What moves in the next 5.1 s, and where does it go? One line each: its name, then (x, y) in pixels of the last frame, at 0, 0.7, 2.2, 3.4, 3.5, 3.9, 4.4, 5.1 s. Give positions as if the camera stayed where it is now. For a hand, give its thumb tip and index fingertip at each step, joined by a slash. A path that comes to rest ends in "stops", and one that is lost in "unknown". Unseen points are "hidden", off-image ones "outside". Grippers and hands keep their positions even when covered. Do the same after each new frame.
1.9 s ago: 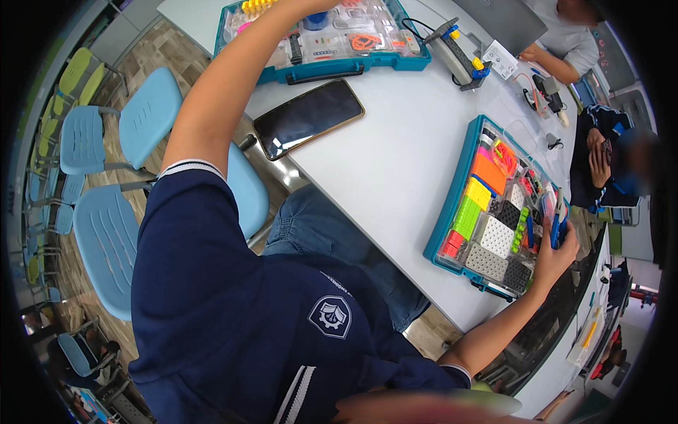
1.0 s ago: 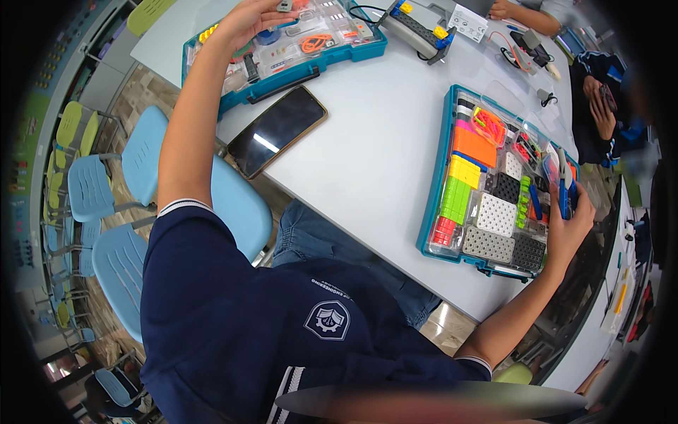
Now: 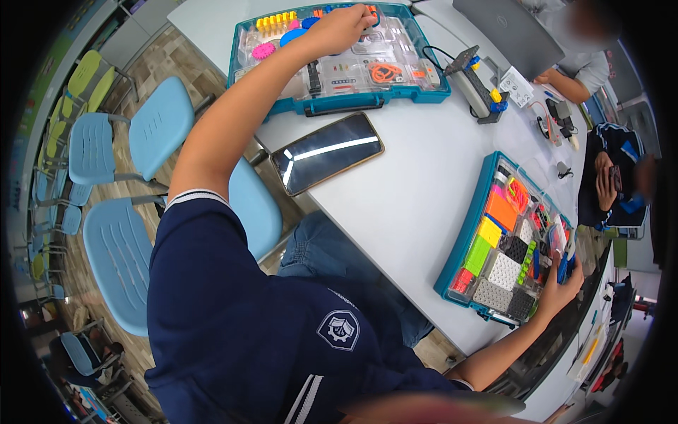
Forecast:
blue-handled grey pliers: (567, 261) (576, 277) (574, 280) (574, 280) (573, 279) (574, 274) (577, 269) (576, 266)
small grey sensor with teal cable: (369, 15) (360, 17) (358, 4) (361, 3) (368, 2) (463, 32) (556, 138) (545, 156)
left hand: (371, 19)/(364, 20) (362, 12)/(363, 19) (355, 23)/(356, 3) (347, 15)/(353, 2) (350, 13)/outside (416, 31)/(419, 11) (531, 130)/(529, 106) (474, 56)/(486, 35)
right hand: (559, 256)/(575, 255) (568, 269)/(581, 273) (567, 276)/(580, 280) (568, 271)/(582, 275) (566, 270)/(580, 276) (566, 266)/(580, 270) (568, 264)/(583, 267) (566, 263)/(585, 265)

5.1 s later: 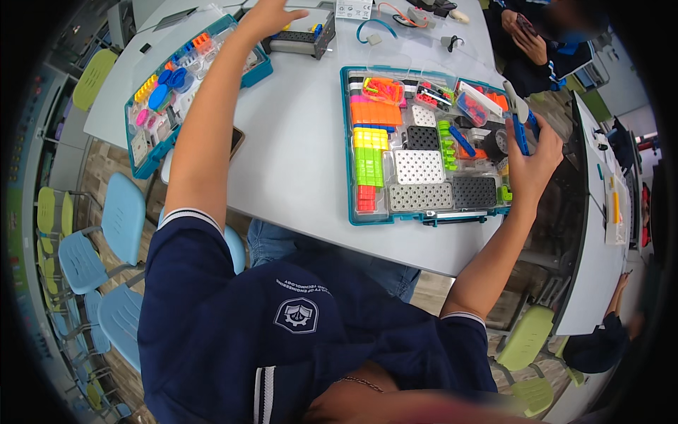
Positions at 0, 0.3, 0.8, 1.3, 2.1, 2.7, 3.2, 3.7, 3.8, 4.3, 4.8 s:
blue-handled grey pliers: (521, 120) (516, 118) (515, 117) (512, 115) (470, 115) (449, 96) (482, 111) (465, 104) (462, 99) (453, 81) (404, 99)
grey perforated plate assembly with blue connectors: (299, 40) (299, 38) (296, 8) (334, 2) (309, 61) (331, 59) (377, 69) (375, 77) (369, 74) (325, 57) (311, 73)
yellow connector block: (316, 29) (316, 26) outside hidden hidden (355, 80) (414, 88) (414, 86) (406, 87) (352, 62) (333, 83)
yellow connector block: (286, 26) (287, 23) outside hidden hidden (312, 22) hidden hidden hidden hidden hidden
left hand: (300, 12)/outside (285, 23)/(268, 22) outside outside outside (303, 1)/outside (348, 21)/outside (364, 28)/(389, 35) (354, 26)/(386, 36) (314, 10)/(340, 11) (334, 39)/(332, 19)
right hand: (508, 123)/(532, 113) (503, 122)/(528, 110) (501, 121)/(526, 109) (487, 114)/(504, 110) (459, 121)/(484, 101) (384, 105)/(426, 75) (440, 92)/(469, 82) (441, 85)/(437, 81) (460, 77)/(429, 81) (425, 85)/(443, 62) (425, 116)/(415, 66)

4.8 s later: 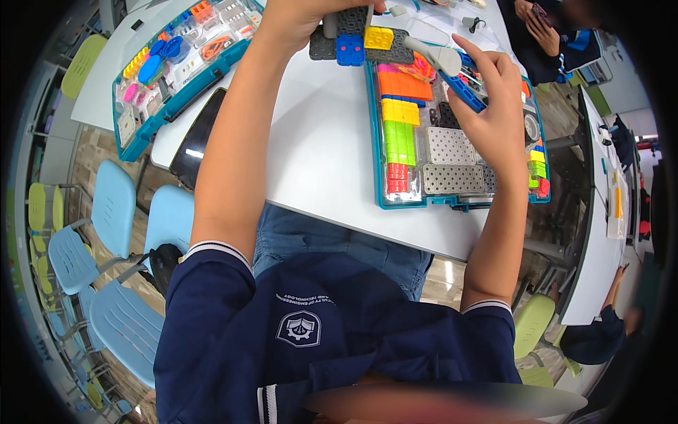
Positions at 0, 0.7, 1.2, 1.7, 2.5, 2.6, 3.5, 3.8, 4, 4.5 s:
blue-handled grey pliers: (450, 69) (501, 65) (403, 57) (309, 53) (299, 77) stops
grey perforated plate assembly with blue connectors: (352, 25) (351, 22) outside outside outside outside (395, 36) (398, 46) stops
yellow connector block: (379, 38) (376, 35) outside outside hidden hidden (420, 57) (421, 69) (421, 70) (426, 56)
left hand: outside outside outside outside outside outside outside/(401, 5) (400, 3)/(412, 14) (406, 3)/(419, 19) outside/(406, 16)
right hand: (458, 93)/(453, 38) (478, 53)/(465, 54) (380, 77)/(411, 66) (322, 67)/(339, 53) (381, 52)/(393, 44) (396, 51)/(406, 44) (434, 54)/(431, 47) (423, 61)/(420, 61) (422, 60)/(420, 64) (441, 46)/(424, 40)

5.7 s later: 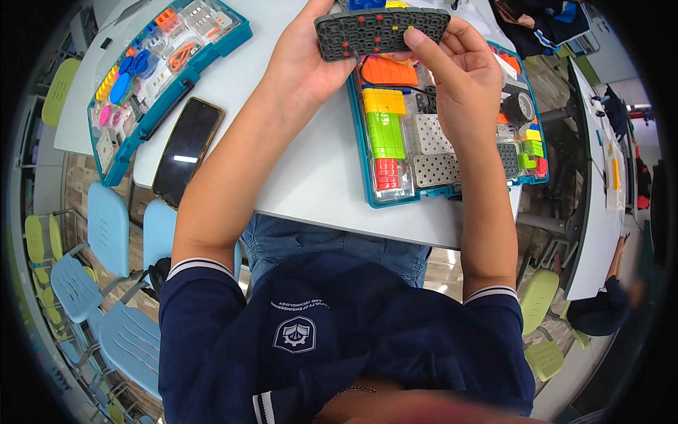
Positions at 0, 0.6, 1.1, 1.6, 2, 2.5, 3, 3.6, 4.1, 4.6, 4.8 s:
grey perforated plate assembly with blue connectors: (379, 31) (381, 32) (382, 33) (383, 33) (384, 36) (386, 37) (384, 37) (386, 37) (375, 41) (374, 36) (381, 45)
yellow connector block: (396, 4) (398, 6) (398, 6) (399, 7) (400, 9) (401, 10) (399, 10) (403, 12) (408, 51) (400, 45) (419, 52)
right hand: (407, 36)/(411, 18) (408, 36)/(412, 17) (412, 34)/(411, 16) (404, 37)/(413, 13) (393, 41)/(406, 14) (396, 41)/(409, 14) (397, 43)/(408, 16) (403, 47)/(414, 20) (399, 59)/(393, 58) (403, 45)/(394, 53) (416, 41)/(403, 46)

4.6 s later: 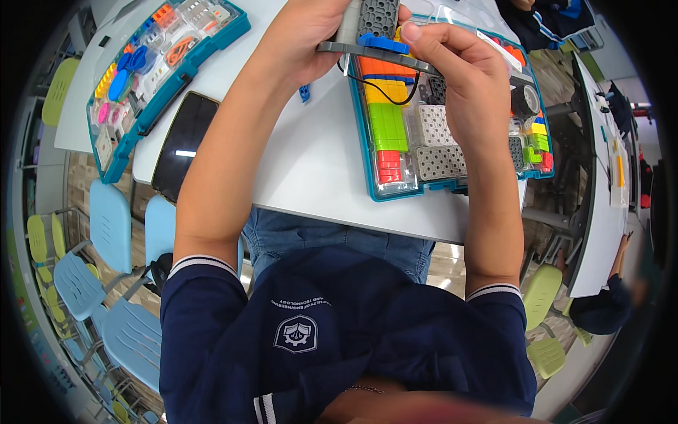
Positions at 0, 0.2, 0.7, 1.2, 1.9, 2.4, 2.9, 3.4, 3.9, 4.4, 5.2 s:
grey perforated plate assembly with blue connectors: (375, 25) (382, 34) (362, 23) outside outside outside outside outside outside outside outside
yellow connector block: (402, 34) (421, 41) (461, 22) (520, 24) (486, 23) outside (124, 39) hidden hidden hidden hidden
left hand: outside outside/(411, 2) outside outside outside outside outside outside outside outside outside
right hand: (404, 34)/(395, 42) (417, 29)/(405, 35) (466, 7)/(449, 18) (532, 25)/(520, 20) (490, 21)/(486, 17) outside (120, 36)/(125, 32) (129, 47)/(134, 41) (130, 53)/(135, 50) (132, 44)/(139, 37) unknown

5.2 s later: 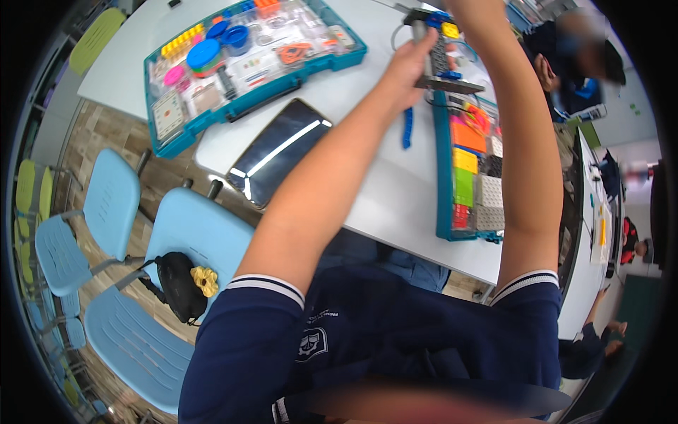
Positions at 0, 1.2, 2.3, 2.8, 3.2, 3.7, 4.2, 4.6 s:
grey perforated plate assembly with blue connectors: (436, 55) (470, 108) (444, 70) (433, 86) (453, 59) (456, 55) (420, 48) (430, 55)
yellow connector block: (450, 30) (518, 97) (517, 88) (260, 8) (219, 11) hidden hidden hidden
left hand: (433, 30)/(444, 39) (481, 83)/(469, 68) (439, 22)/(455, 46) (441, 22)/(447, 19) (430, 12)/(446, 34) (433, 13)/(446, 31) (420, 9)/(439, 26) (397, 10)/(428, 35)
right hand: outside (511, 98)/(499, 91) (516, 99)/(507, 82) outside/(293, 1) (216, 16)/(231, 9) (219, 17)/(233, 13) outside (562, 121)/(559, 115)

